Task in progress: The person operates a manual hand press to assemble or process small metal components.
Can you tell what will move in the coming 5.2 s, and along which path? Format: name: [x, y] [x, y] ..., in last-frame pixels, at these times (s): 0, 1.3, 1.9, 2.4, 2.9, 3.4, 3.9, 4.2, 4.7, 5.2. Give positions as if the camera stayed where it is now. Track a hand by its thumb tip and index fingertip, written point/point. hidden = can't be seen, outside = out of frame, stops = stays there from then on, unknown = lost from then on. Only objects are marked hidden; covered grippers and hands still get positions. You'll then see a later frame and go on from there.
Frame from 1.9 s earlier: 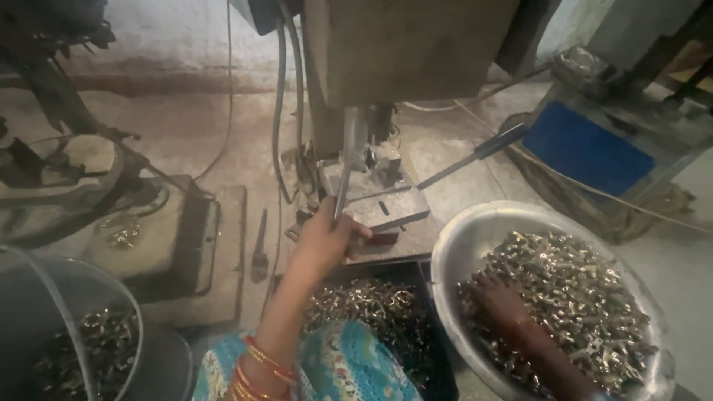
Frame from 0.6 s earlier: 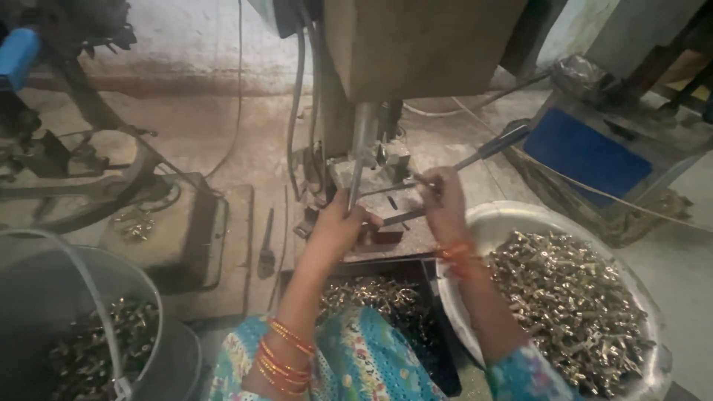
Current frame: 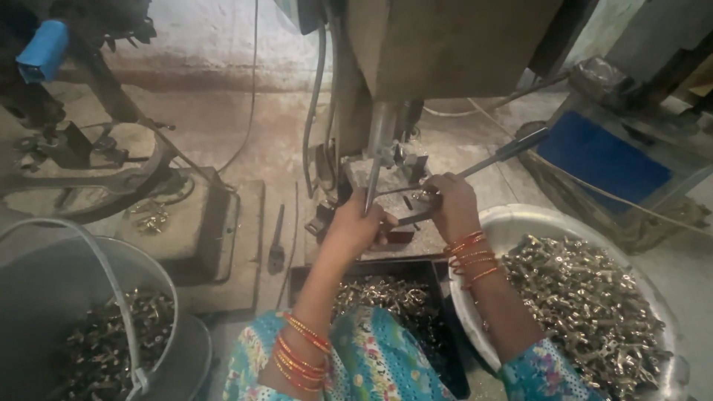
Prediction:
bent steel clamp handle: [372, 184] [390, 176] [392, 176] [378, 181] [373, 180] [375, 180] [374, 181] [372, 181] [396, 187] [393, 182]
long press lever with dark grip: [498, 156] [497, 158] [501, 158] [504, 158] [504, 158] [504, 158] [504, 158] [504, 158] [504, 158] [499, 173]
small shiny metal component: [421, 196] [404, 143] [404, 143] hidden hidden hidden hidden hidden hidden hidden
small shiny metal component: hidden hidden hidden hidden hidden [461, 200] [425, 193] [403, 164] [406, 154] [406, 154]
left hand: [378, 207]/[377, 203] [405, 196]/[409, 200] [404, 193]/[407, 202] [382, 199]/[384, 200] [378, 197]/[382, 198] [378, 197]/[382, 199] [376, 201]/[378, 198] [374, 202]/[378, 197] [414, 209]/[419, 215] [408, 207]/[408, 200]
right hand: [429, 197]/[426, 186] [524, 133]/[525, 131] [531, 136]/[534, 126] [482, 286]/[488, 285] [471, 292]/[475, 292] [458, 217]/[454, 206] [432, 200]/[426, 189] [404, 177]/[408, 169] [484, 132]/[504, 109] [526, 157]/[520, 154]

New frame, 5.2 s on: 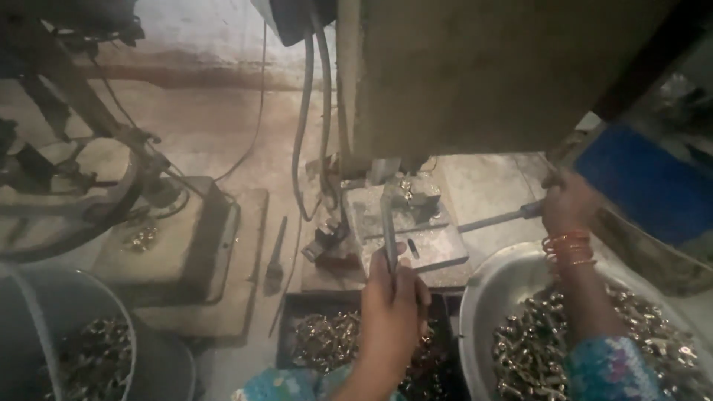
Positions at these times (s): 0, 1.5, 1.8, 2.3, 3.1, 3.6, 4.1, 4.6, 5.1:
bent steel clamp handle: [389, 231] [365, 227] [364, 230] [389, 229] [387, 227] [394, 221] [370, 233] stops
long press lever with dark grip: [521, 213] [531, 208] [531, 208] [531, 208] [516, 215] [538, 197] [535, 211] stops
small shiny metal component: hidden [507, 292] [438, 242] [402, 200] [407, 185] [407, 185] hidden hidden hidden
left hand: [405, 266]/[407, 254] [370, 255]/[368, 250] [365, 256]/[370, 245] [408, 270]/[418, 283] [405, 262]/[409, 262] [409, 248]/[406, 249] [374, 261]/[378, 253] [371, 257]/[375, 255] [368, 257]/[371, 249]
right hand: [554, 187]/[547, 182] [501, 291]/[510, 289] [436, 248]/[442, 238] [415, 209]/[425, 200] [553, 192]/[539, 184] [580, 157]/[587, 144] [503, 341]/[507, 338] [498, 348]/[498, 338] [485, 281]/[487, 279]

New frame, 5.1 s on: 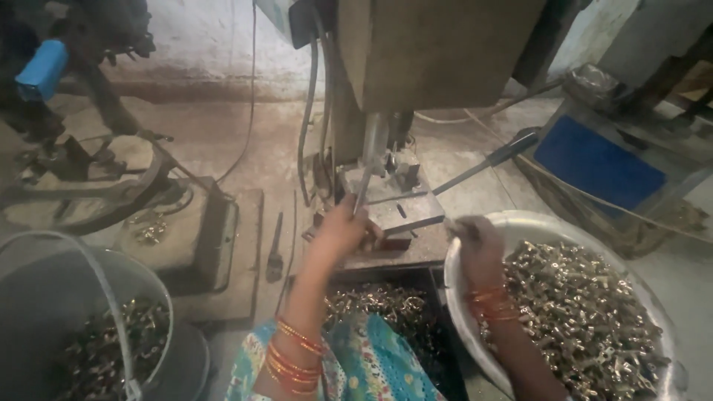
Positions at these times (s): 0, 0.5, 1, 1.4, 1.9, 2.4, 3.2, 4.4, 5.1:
bent steel clamp handle: [363, 189] [364, 188] [383, 197] [380, 183] [379, 186] [370, 189] [365, 189] [369, 189] [389, 187]
long press lever with dark grip: [490, 162] [490, 162] [484, 165] [485, 181] [486, 163] stops
small shiny metal component: [451, 226] [388, 161] [392, 153] [392, 153] [392, 153] hidden hidden hidden hidden
small shiny metal component: hidden hidden hidden hidden hidden hidden hidden [429, 201] [397, 156]
left hand: [366, 207]/[367, 204] [367, 214]/[370, 201] [400, 217]/[404, 224] [398, 207]/[400, 202] [395, 209]/[398, 220] [374, 210]/[376, 208] [371, 206]/[371, 208] [372, 208]/[373, 205] [401, 216]/[402, 219]
right hand: [457, 226]/[459, 225] [388, 170]/[394, 166] [509, 124]/[519, 114] [515, 163]/[504, 157] [514, 138]/[520, 132] [487, 272]/[492, 271] [485, 282]/[488, 277] [438, 196]/[436, 191] [418, 166]/[420, 156]

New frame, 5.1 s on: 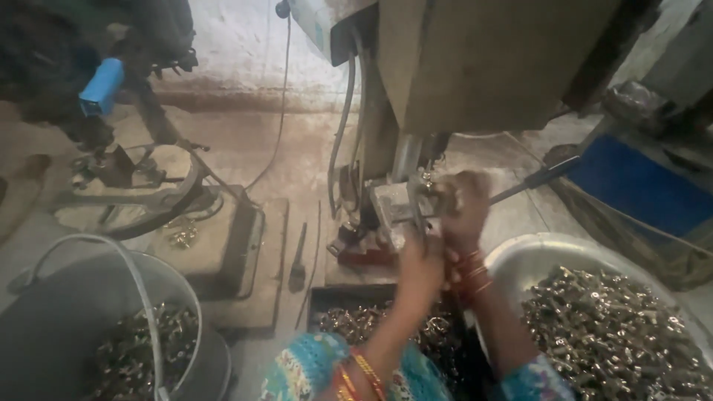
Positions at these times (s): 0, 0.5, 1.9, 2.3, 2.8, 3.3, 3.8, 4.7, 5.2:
bent steel clamp handle: [417, 208] [413, 205] [400, 207] [400, 207] [395, 210] [399, 207] [414, 209] [421, 205] [397, 211]
small shiny metal component: hidden hidden hidden [515, 280] [468, 223] [423, 181] [430, 172] [430, 172] hidden
left hand: [428, 238]/[429, 241] [429, 231]/[431, 232] [402, 228]/[401, 218] [403, 228]/[400, 225] [400, 232]/[398, 223] [406, 235]/[410, 243] [431, 235]/[431, 239] [433, 227]/[431, 230] [400, 232]/[401, 224]
right hand: [448, 188]/[451, 179] [550, 168]/[548, 164] [522, 308]/[530, 306] [514, 285]/[519, 277] [471, 226]/[478, 216] [425, 189]/[429, 184] [554, 151]/[555, 144] [561, 162]/[569, 155] [517, 335]/[516, 331]

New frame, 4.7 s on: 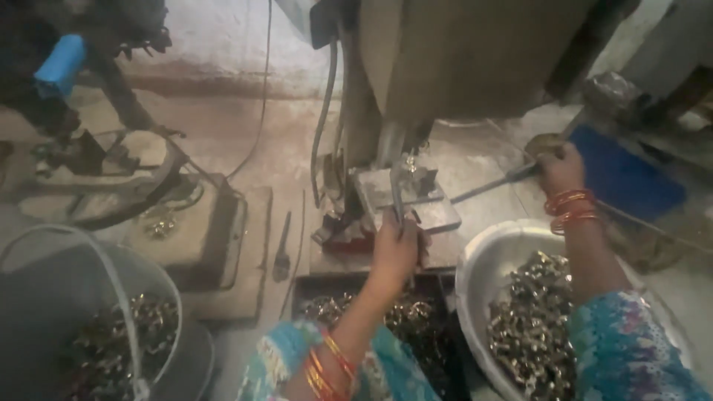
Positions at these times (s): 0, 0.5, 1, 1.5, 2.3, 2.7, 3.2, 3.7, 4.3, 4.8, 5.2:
bent steel clamp handle: [398, 197] [374, 203] [372, 203] [374, 201] [372, 201] [389, 204] [391, 192] [385, 202] [375, 203] stops
long press lever with dark grip: [507, 178] [502, 178] [502, 178] [502, 178] [502, 178] [502, 178] [499, 189] [491, 191] [503, 174] stops
small shiny metal component: hidden hidden hidden [431, 209] [401, 173] [401, 168] [401, 168] [401, 168] hidden hidden hidden
left hand: [410, 219]/[408, 222] [377, 225]/[377, 216] [376, 223]/[378, 217] [377, 223]/[378, 214] [374, 224]/[377, 217] [409, 234]/[408, 239] [408, 219]/[412, 222] [400, 223]/[400, 228] [378, 221]/[382, 218] stops
right hand: [538, 154]/[546, 147] [492, 324]/[492, 320] [492, 313]/[496, 314] [441, 222]/[440, 208] [405, 185]/[407, 184] [462, 160]/[468, 147] [529, 165]/[522, 159] [516, 172]/[528, 158] [506, 274]/[500, 278] [483, 319]/[484, 316] [479, 300]/[477, 292]

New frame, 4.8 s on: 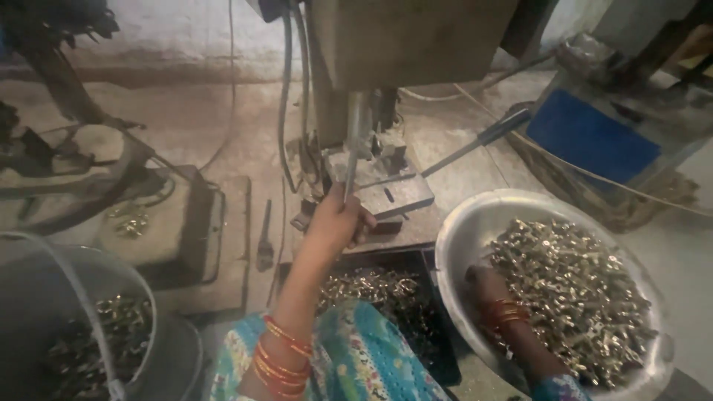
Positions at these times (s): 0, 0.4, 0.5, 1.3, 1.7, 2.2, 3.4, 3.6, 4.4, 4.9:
bent steel clamp handle: [351, 176] [348, 174] [348, 176] [349, 176] [349, 176] [348, 176] [368, 174] [372, 166] [367, 170] [357, 173]
long press lever with dark grip: [480, 139] [480, 139] [480, 139] [480, 139] [480, 139] [480, 139] [476, 147] [476, 155] [493, 140] [482, 138]
small shiny metal component: hidden hidden hidden [450, 199] [402, 191] [400, 184] [383, 137] [383, 137] [383, 137] hidden
left hand: [355, 197]/[357, 194] [354, 192]/[357, 192] [356, 191]/[358, 191] [354, 195]/[355, 193] [356, 193]/[360, 208] [353, 194]/[354, 193] [385, 196]/[387, 198] [388, 194]/[392, 197] [377, 191]/[384, 200] [362, 195]/[363, 193]
right hand: [466, 286]/[467, 283] [462, 269]/[460, 261] [459, 271]/[459, 271] [446, 197]/[456, 187] [409, 191]/[407, 181] [407, 185]/[401, 175] [503, 120]/[510, 112] [509, 131]/[500, 123] [525, 141]/[530, 133] [478, 284]/[480, 281]

